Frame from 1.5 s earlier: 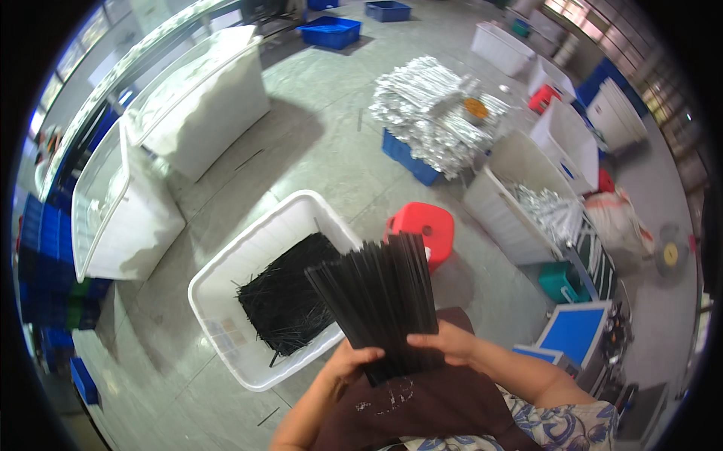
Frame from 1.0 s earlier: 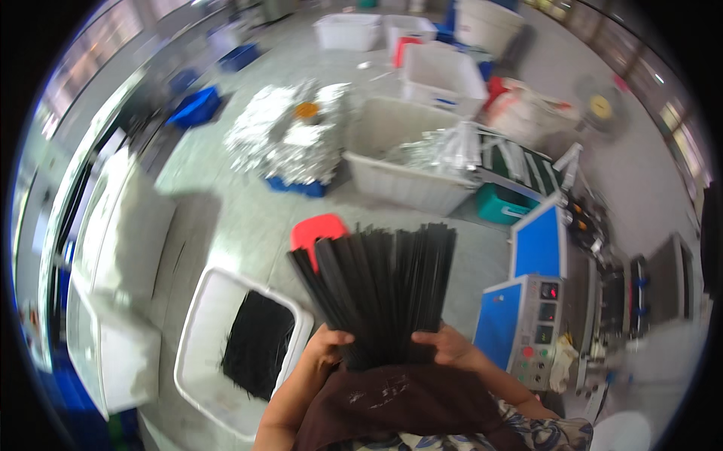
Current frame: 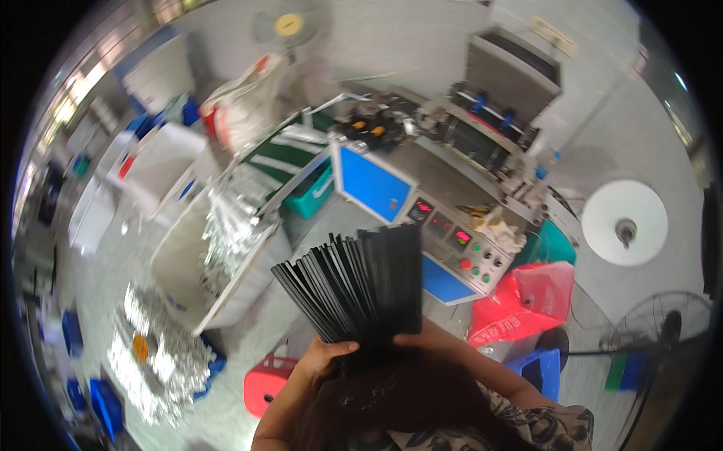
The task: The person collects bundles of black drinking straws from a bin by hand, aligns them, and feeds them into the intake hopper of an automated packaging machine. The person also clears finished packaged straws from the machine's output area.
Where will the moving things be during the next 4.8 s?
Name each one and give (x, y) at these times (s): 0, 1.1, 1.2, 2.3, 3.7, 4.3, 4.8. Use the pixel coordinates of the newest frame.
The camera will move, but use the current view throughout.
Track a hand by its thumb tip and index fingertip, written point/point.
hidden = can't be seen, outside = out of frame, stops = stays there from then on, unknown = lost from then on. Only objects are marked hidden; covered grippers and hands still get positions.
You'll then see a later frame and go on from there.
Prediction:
bundle of black straws: (359, 288) (518, 52) (515, 54) (511, 71) (521, 57) (520, 75) (515, 60)
left hand: (357, 347)/(357, 322) (528, 38)/(531, 49) (527, 40)/(529, 55) (498, 61)/(496, 23) (491, 38)/(485, 27) stops
right hand: (391, 345)/(384, 312) (536, 64)/(520, 54) (532, 66)/(518, 58) (522, 88)/(517, 55) (516, 69)/(515, 72) (514, 59)/(530, 63) (522, 70)/(521, 74)

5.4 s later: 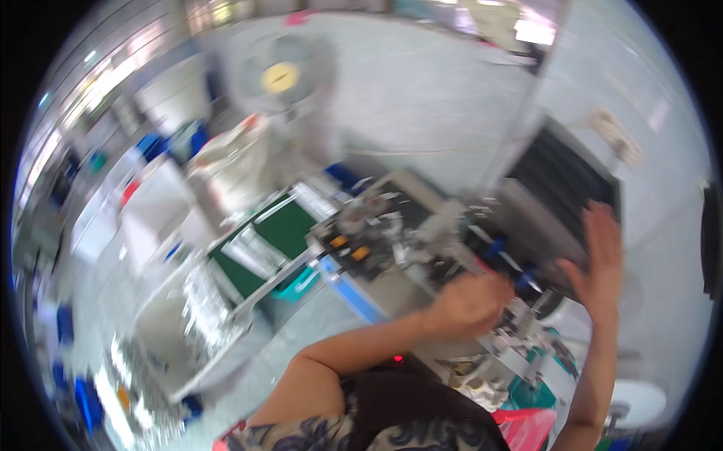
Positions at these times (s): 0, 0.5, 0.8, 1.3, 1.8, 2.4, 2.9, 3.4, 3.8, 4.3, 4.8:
bunch of white wrapped straws: (207, 299) (207, 299) (207, 299) (207, 299) (207, 299) (202, 313) (214, 307) (221, 310) (210, 309) stops
left hand: (488, 311)/(500, 293) (402, 382)/(400, 373) (364, 410)/(356, 399) (303, 400)/(300, 387) (228, 339)/(217, 337) (212, 330)/(211, 335) (224, 313)/(216, 328) (232, 324)/(230, 323) (218, 313)/(219, 321) (220, 318)/(205, 314) (217, 356)/(208, 360)
right hand: (565, 261)/(583, 216) outside outside (155, 425)/outside (214, 314)/(226, 301) (199, 319)/(198, 296) (221, 316)/(226, 318) (230, 327)/(236, 313) (219, 360)/(222, 351) (244, 391)/(249, 385) (223, 330)/(212, 309)

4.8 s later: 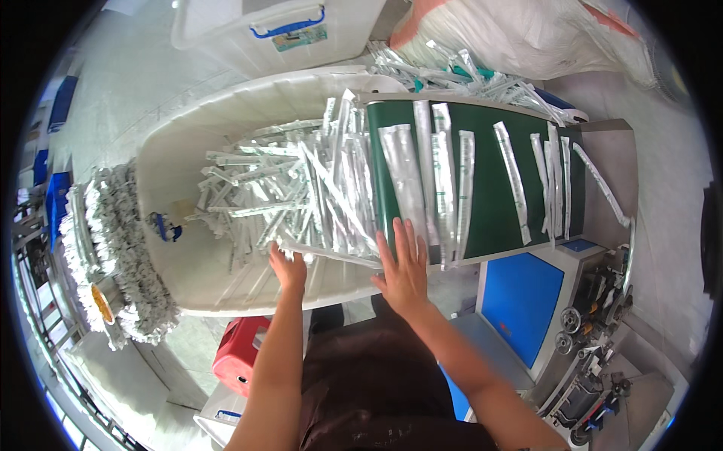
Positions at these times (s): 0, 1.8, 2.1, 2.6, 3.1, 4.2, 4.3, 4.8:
bundle of black straws: hidden hidden hidden hidden (259, 392) (265, 401) (266, 402) (270, 411)
right hand: (377, 277)/(384, 236) (391, 379)/(392, 369) (314, 419)/(307, 408) (261, 440)/(249, 433) (248, 395)/(235, 393) (262, 409)/(258, 397) (264, 411)/(263, 400) (267, 421)/(267, 413)

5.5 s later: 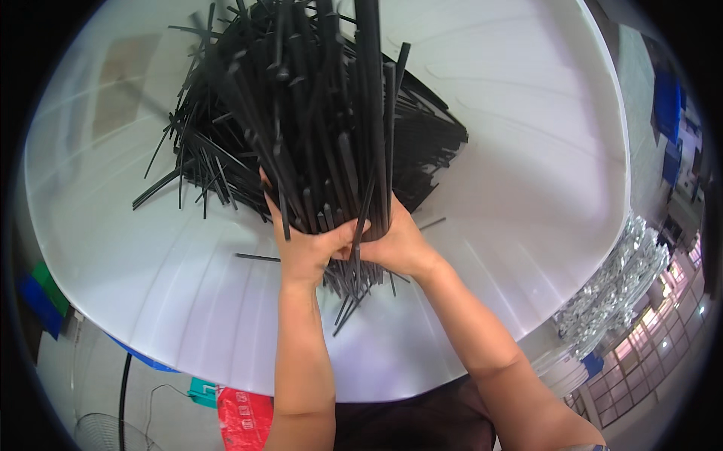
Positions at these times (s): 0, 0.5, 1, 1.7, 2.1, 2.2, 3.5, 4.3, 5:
bundle of black straws: (322, 152) (368, 162) (364, 163) (363, 128) (374, 251) (393, 218) (395, 332) outside outside
left hand: (363, 229)/(311, 180) (369, 191)/(325, 168) (385, 210)/(333, 182) (376, 183)/(347, 129) (391, 309)/(376, 271) (400, 270)/(387, 241) (389, 366)/(378, 325) outside outside
right hand: (346, 259)/(351, 178) (368, 211)/(385, 169) (371, 190)/(372, 169) (367, 165)/(378, 132) (374, 312)/(382, 264) (392, 260)/(393, 235) (404, 345)/(394, 316) outside outside

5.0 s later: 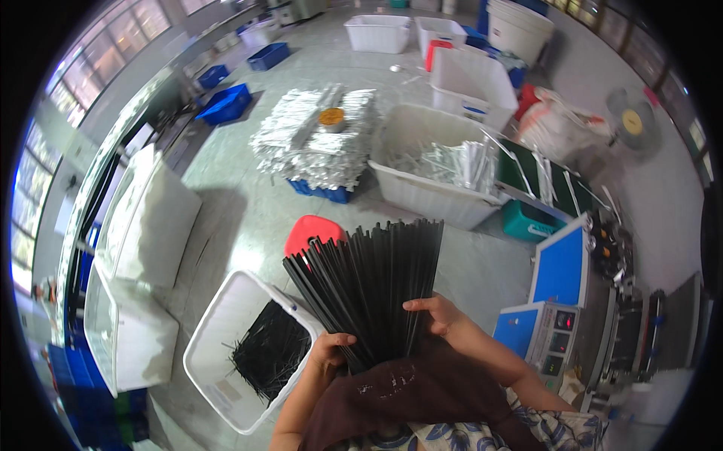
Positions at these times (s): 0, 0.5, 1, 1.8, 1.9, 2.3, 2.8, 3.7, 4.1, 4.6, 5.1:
bundle of black straws: (371, 291) (470, 238) (527, 228) hidden hidden (694, 302) (694, 304) (694, 314) (695, 309) hidden hidden
left hand: (349, 343)/(361, 312) (447, 281)/(454, 262) (512, 254)/(506, 241) unknown
right hand: (406, 307)/(392, 292) (490, 266)/(482, 250) (517, 241)/(527, 237) unknown

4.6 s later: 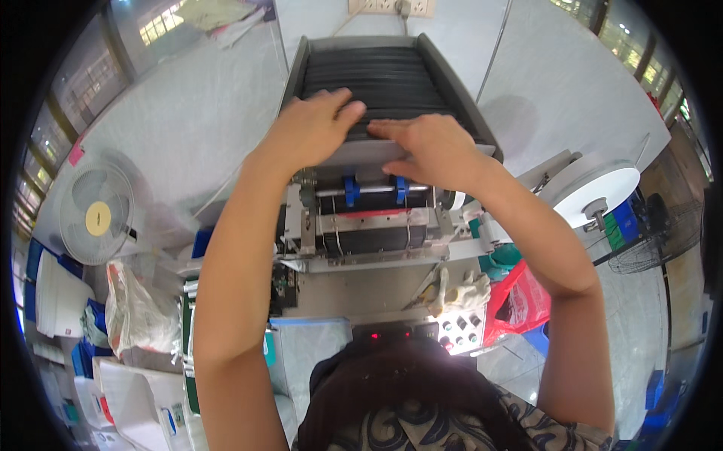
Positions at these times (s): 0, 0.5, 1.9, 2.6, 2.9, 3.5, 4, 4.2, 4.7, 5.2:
bundle of black straws: hidden hidden hidden hidden hidden hidden outside outside (453, 450) (454, 446)
left hand: (350, 105)/(340, 98) (368, 126)/(332, 143) (399, 407)/(394, 402) outside outside outside outside/(476, 446) outside/(469, 444) outside outside
right hand: (394, 167)/(380, 129) (376, 163)/(383, 133) (393, 401)/(383, 400) outside outside outside outside outside outside outside

